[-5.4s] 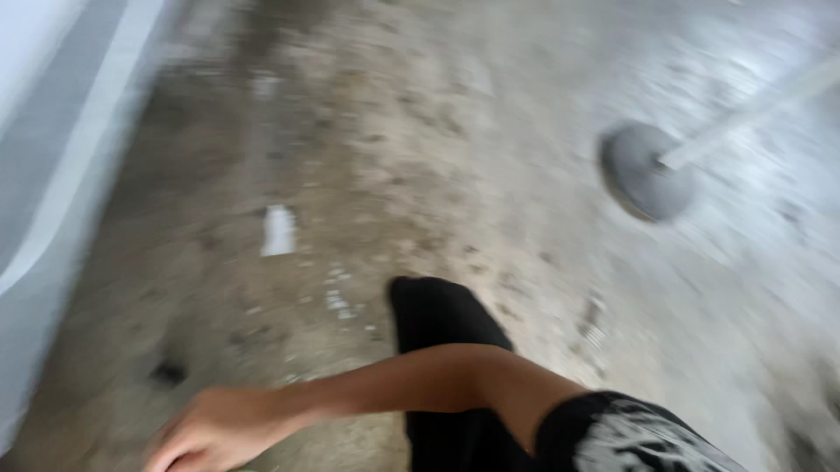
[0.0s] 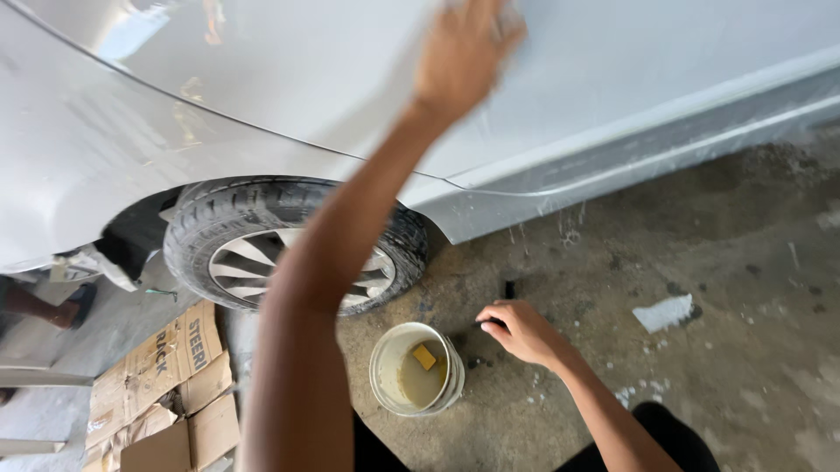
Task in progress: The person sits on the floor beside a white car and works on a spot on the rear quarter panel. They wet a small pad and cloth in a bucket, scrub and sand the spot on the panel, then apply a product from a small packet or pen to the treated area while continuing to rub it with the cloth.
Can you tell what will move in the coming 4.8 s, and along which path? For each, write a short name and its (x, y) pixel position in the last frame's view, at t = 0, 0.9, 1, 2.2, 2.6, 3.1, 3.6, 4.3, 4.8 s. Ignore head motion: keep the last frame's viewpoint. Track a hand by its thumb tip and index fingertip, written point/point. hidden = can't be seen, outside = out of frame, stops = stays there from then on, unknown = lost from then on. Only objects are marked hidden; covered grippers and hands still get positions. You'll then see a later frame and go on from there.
small black sanding block: (491, 321) (496, 350) (495, 355) (472, 352) (455, 392) hidden hidden hidden (416, 215)
off-white cloth rag: hidden (442, 396) (442, 393) (455, 339) (440, 369) (467, 321) (352, 282) (360, 216) (387, 261)
right hand: (481, 325)/(478, 320) (492, 354)/(493, 351) (491, 358)/(492, 355) (457, 326)/(447, 327) (459, 359)/(449, 355) (452, 318)/(457, 304) (320, 272)/(333, 265) (357, 234)/(375, 228) (388, 243)/(422, 220)

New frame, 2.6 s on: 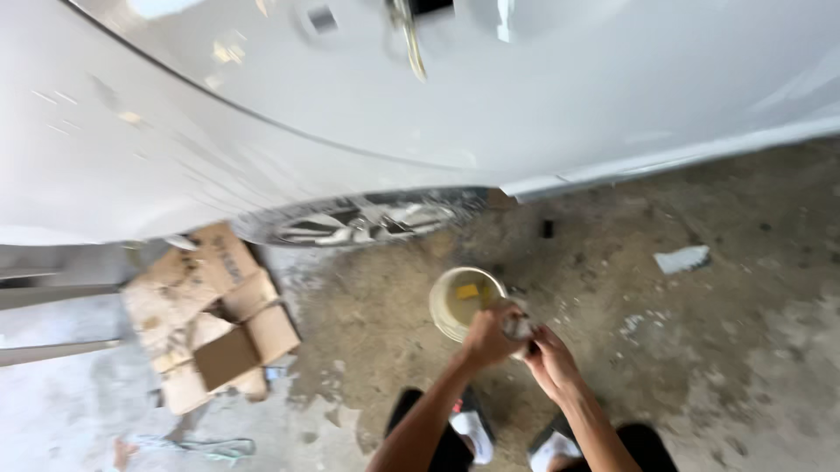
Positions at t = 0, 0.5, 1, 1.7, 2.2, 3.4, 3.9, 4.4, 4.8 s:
small black sanding block: (532, 346) hidden hidden hidden (583, 264) (559, 263) (606, 207) (692, 105) (620, 100)
off-white cloth rag: (516, 325) (587, 327) (490, 298) (545, 278) (563, 315) (466, 268) (586, 1) outside outside
left hand: (531, 336)/(522, 312) (587, 368)/(608, 322) (485, 335)/(512, 297) (499, 286)/(561, 282) (538, 308)/(579, 324) (465, 293)/(474, 275) (565, 62)/(591, 36) unknown
right hand: (533, 318)/(524, 315) (570, 322)/(564, 299) (461, 291)/(458, 270) (515, 271)/(516, 250) (562, 297)/(589, 269) (581, 265)/(565, 255) unknown

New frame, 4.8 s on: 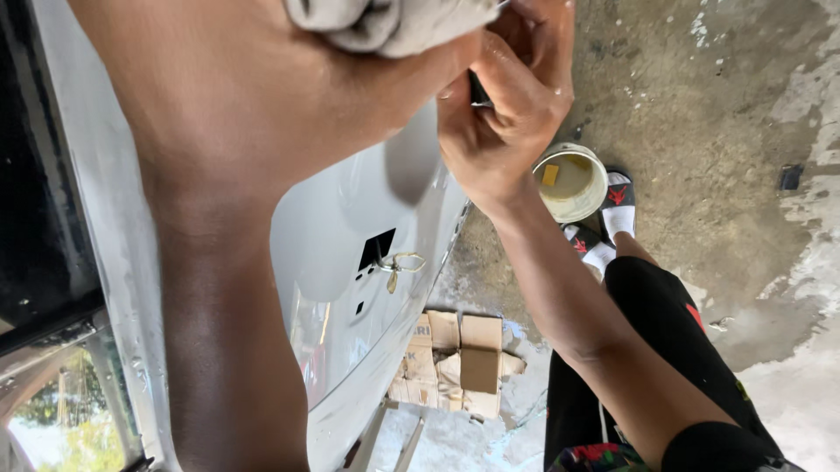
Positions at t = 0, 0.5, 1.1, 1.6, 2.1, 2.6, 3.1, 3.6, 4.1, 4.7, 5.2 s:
small black sanding block: (480, 87) (469, 69) (478, 80) (466, 97) (480, 78) (489, 93) (498, 54) (486, 26) (465, 57) (461, 63) (452, 66)
off-white cloth rag: (391, 24) (342, 1) (360, 17) (366, 20) outside outside outside outside outside outside outside
left hand: (385, 62)/(367, 26) (361, 51)/(330, 7) (366, 53)/(331, 9) (372, 56)/(330, 2) unknown
right hand: (433, 81)/(431, 59) (428, 72)/(426, 61) (434, 89)/(432, 91) (436, 85)/(428, 72) (430, 97)/(419, 95) (449, 97)/(442, 79) (472, 70)/(465, 32) (455, 74)/(445, 36) (444, 62)/(433, 35) (433, 79)/(432, 65) (424, 87)/(408, 75)

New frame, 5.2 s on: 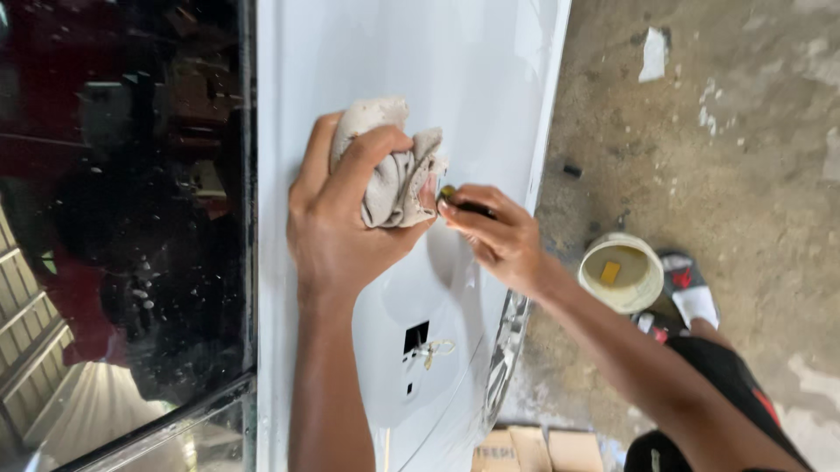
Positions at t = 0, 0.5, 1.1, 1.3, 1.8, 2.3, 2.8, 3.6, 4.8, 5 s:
small black sanding block: (466, 203) (467, 195) (475, 183) (478, 185) (465, 209) (455, 212) (457, 180) (463, 142) (486, 159) (487, 159)
left hand: (439, 183)/(405, 140) (441, 181)/(405, 139) (447, 178)/(409, 147) (444, 182)/(409, 141) (444, 180)/(411, 136) (435, 168)/(397, 134) (427, 169)/(392, 139) (430, 174)/(393, 138) (440, 177)/(400, 148) (442, 179)/(402, 144)
right hand: (450, 219)/(435, 214) (451, 206)/(438, 194) (450, 199)/(447, 197) (456, 205)/(450, 205) (449, 210)/(443, 210) (444, 207)/(440, 209) (439, 198)/(431, 203) (458, 165)/(456, 161) (462, 149)/(466, 149) (463, 150)/(463, 151)

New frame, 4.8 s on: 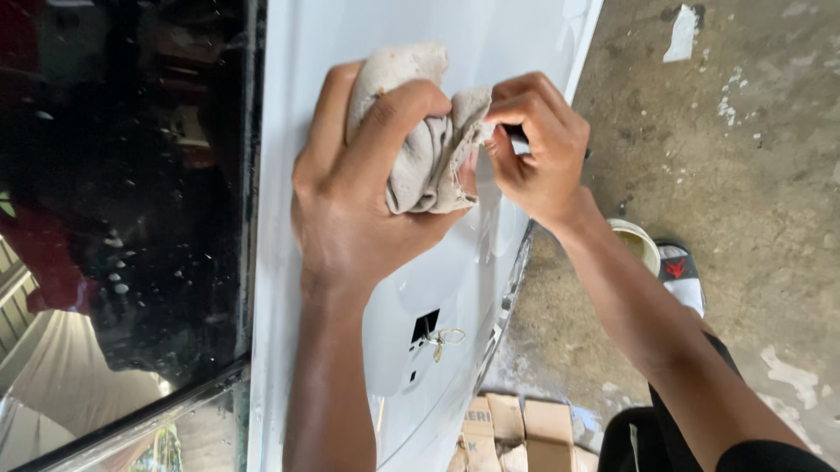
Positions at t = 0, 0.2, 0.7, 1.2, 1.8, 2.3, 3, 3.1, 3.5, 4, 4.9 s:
small black sanding block: (514, 132) (516, 132) (515, 134) (520, 128) (518, 131) (518, 133) (517, 156) (515, 156) (520, 152) (500, 186) (531, 186)
left hand: (473, 151)/(436, 112) (475, 153)/(440, 107) (473, 152)/(439, 107) (475, 156)/(439, 107) (475, 158)/(439, 107) (470, 157)/(436, 109) (472, 153)/(437, 113) (471, 153)/(434, 114) (470, 154)/(438, 104) (474, 152)/(437, 108) (465, 167)/(432, 125)
right hand: (488, 119)/(495, 118) (488, 119)/(491, 121) (484, 120)/(492, 119) (487, 117)/(492, 118) (488, 121)/(495, 117) (484, 116)/(488, 115) (491, 130)/(498, 135) (484, 138)/(493, 144) (484, 146)/(493, 150) (473, 178)/(477, 178) (509, 182)/(523, 184)

